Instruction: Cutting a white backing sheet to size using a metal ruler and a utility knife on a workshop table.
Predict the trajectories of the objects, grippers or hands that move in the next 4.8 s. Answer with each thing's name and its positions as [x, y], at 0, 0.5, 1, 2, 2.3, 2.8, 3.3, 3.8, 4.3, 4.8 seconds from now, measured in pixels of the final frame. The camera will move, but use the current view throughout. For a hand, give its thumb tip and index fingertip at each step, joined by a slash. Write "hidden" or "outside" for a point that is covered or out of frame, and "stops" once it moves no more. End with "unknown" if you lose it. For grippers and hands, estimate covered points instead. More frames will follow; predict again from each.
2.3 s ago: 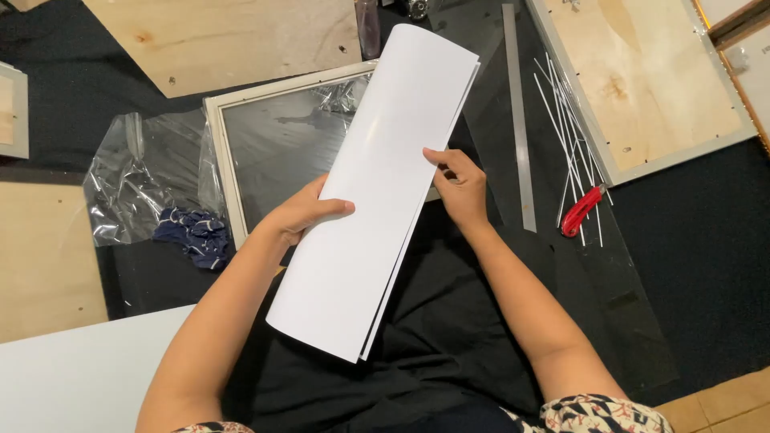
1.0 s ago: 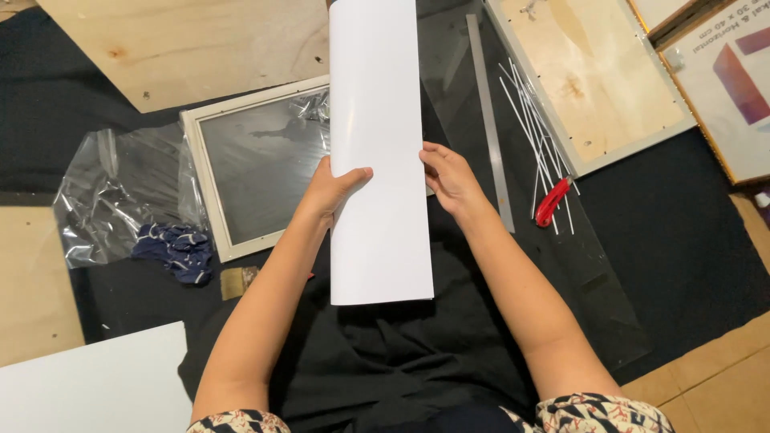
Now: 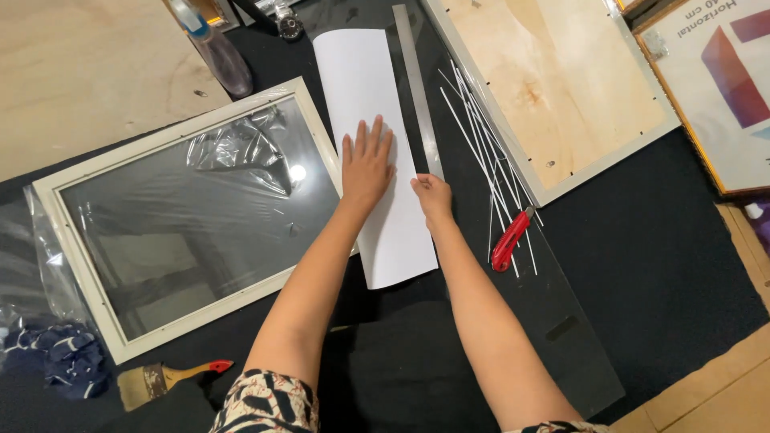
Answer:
long metal ruler: [426, 132] [426, 132] [426, 132] [425, 144] [426, 144] [427, 144] [433, 162] [435, 163] [432, 159] [417, 158]
left hand: [391, 168]/[389, 131] [404, 167]/[398, 132] [410, 169]/[399, 127] [416, 173]/[402, 126] stops
right hand: [412, 180]/[414, 177] [418, 188]/[422, 180] [415, 190]/[414, 173] [414, 158]/[424, 157] [416, 158]/[424, 157] [418, 158]/[426, 157] [452, 242]/[467, 225] [442, 236]/[462, 219] [457, 238]/[464, 237] [437, 239]/[446, 218]

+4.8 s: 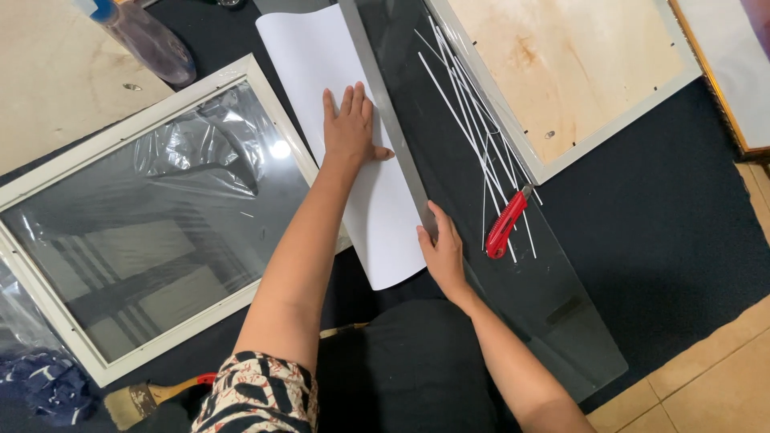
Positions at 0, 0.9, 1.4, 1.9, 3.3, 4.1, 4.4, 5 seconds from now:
left hand: [392, 155]/[369, 98] [385, 137]/[366, 85] [388, 148]/[366, 85] [392, 152]/[371, 83] stops
right hand: [420, 227]/[429, 203] [418, 234]/[422, 206] [429, 221]/[422, 203] [401, 147]/[410, 149] [408, 145]/[394, 128] stops

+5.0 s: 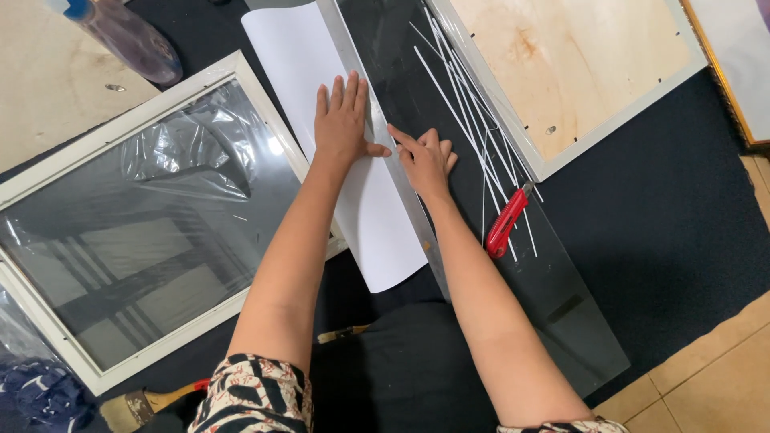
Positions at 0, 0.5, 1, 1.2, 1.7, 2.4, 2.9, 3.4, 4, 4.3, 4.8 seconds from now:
red utility knife: [508, 220] [508, 220] [508, 220] [508, 220] [508, 220] [508, 220] [508, 220] [508, 220] [510, 212] [483, 213] [398, 132]
left hand: [390, 154]/[363, 79] [390, 153]/[363, 79] [389, 155]/[363, 79] [389, 154]/[364, 80] [387, 152]/[361, 77] [387, 151]/[361, 77] [381, 139]/[360, 76] [372, 127]/[358, 79] [375, 124]/[353, 61] stops
right hand: [404, 147]/[390, 128] [404, 146]/[389, 128] [404, 145]/[389, 127] [410, 146]/[399, 125] [432, 269]/[441, 256] [432, 268]/[437, 258] [432, 270]/[437, 259] [432, 270]/[438, 258] [490, 225]/[522, 212] [466, 222]/[489, 210] [398, 147]/[409, 142]

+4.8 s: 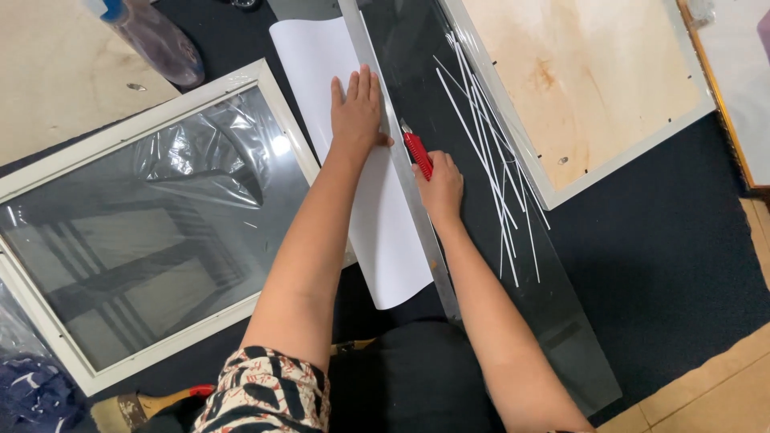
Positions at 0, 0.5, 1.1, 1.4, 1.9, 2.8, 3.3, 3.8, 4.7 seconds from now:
red utility knife: [417, 153] [385, 26] [374, 30] [375, 33] [381, 50] [390, 82] [395, 102] [400, 116] [383, 27]
right hand: [414, 167]/[425, 162] [383, 42]/[387, 23] [379, 47]/[383, 23] [380, 51]/[383, 29] [385, 67]/[388, 45] [396, 101]/[398, 77] [402, 122]/[405, 96] [407, 136]/[410, 111] [388, 45]/[390, 23]

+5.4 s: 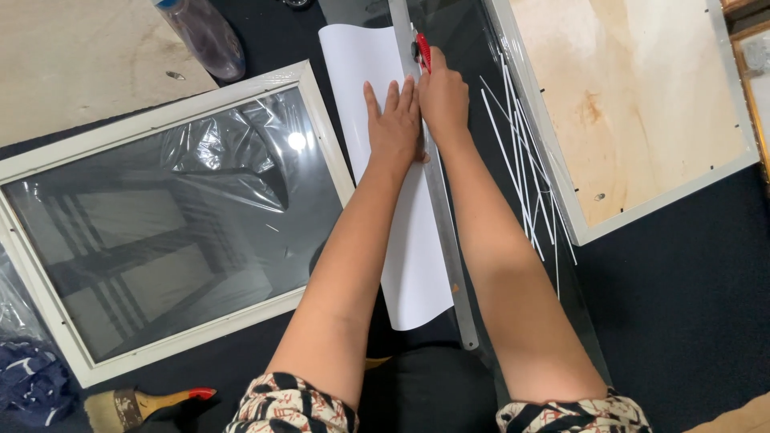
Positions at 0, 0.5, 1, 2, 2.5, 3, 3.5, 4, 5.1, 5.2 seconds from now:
red utility knife: [423, 53] [431, 94] [435, 125] [444, 157] [432, 40] [423, 52] [434, 110] [440, 143] [423, 40] [424, 46]
left hand: [426, 161]/[419, 87] [422, 154]/[418, 88] [421, 155]/[417, 88] [421, 158]/[417, 87] [424, 162]/[419, 88] [426, 160]/[422, 86] [420, 139]/[418, 89] [424, 158]/[418, 87] stops
right hand: [425, 72]/[430, 50] [432, 111]/[435, 87] [437, 145]/[442, 120] [449, 177]/[451, 153] [431, 57]/[436, 37] [425, 70]/[432, 49] [436, 130]/[439, 104] [443, 162]/[447, 137] [425, 57]/[429, 36] [427, 63]/[430, 44]

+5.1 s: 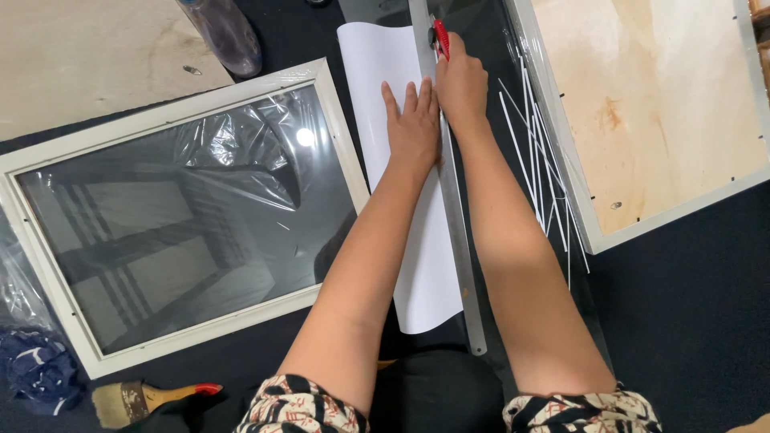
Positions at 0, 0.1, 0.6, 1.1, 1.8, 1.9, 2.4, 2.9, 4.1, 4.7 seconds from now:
red utility knife: [442, 40] [442, 46] [450, 116] [481, 137] [458, 58] [463, 53] [439, 40] [441, 69] [478, 66] [460, 63]
left hand: [439, 162]/[438, 90] [439, 162]/[438, 90] [433, 142]/[434, 89] [438, 163]/[433, 87] [438, 164]/[434, 89] [438, 163]/[434, 89] [438, 162]/[438, 91] [436, 146]/[436, 89] [437, 162]/[435, 89] [437, 164]/[435, 91]
right hand: [443, 57]/[447, 37] [444, 63]/[448, 45] [453, 136]/[457, 110] [475, 153]/[489, 130] [445, 81]/[469, 46] [460, 73]/[476, 44] [441, 54]/[446, 27] [441, 87]/[450, 58] [453, 93]/[487, 57] [454, 89]/[469, 51]

